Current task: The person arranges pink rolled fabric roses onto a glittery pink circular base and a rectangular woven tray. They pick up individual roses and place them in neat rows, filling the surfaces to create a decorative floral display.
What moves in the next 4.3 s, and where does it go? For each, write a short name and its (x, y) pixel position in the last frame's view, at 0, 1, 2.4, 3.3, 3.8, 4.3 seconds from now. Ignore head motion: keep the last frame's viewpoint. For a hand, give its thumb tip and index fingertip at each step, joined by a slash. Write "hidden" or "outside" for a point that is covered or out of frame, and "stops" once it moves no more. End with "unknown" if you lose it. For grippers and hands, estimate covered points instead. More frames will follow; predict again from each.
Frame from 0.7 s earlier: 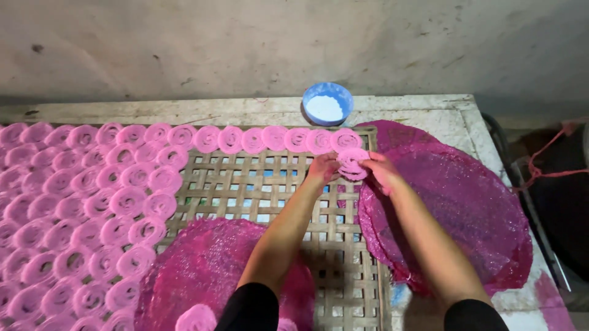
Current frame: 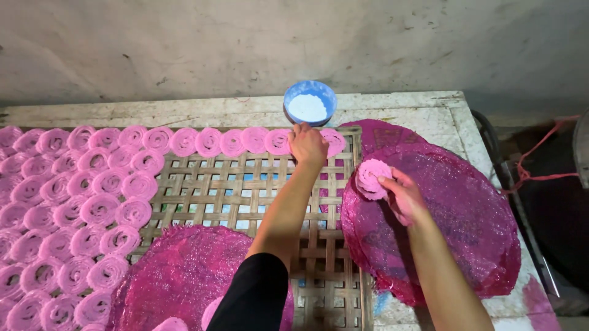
pink rolled rose: (373, 178) (198, 172) (151, 185) stops
pink rolled rose: (170, 325) (170, 325) outside (192, 178) (156, 200) (156, 200)
pink rolled rose: hidden (241, 318) (241, 318) (241, 318) (264, 320) (257, 173)
left hand: (321, 140)/(317, 139) (199, 170)/(202, 164) (171, 323)/(165, 311) (197, 327)/(194, 309) outside/(241, 329) outside
right hand: (380, 179)/(377, 168) (218, 167)/(218, 161) (200, 289)/(196, 297) (231, 176)/(231, 162) (265, 307)/(257, 316) (256, 172)/(254, 168)

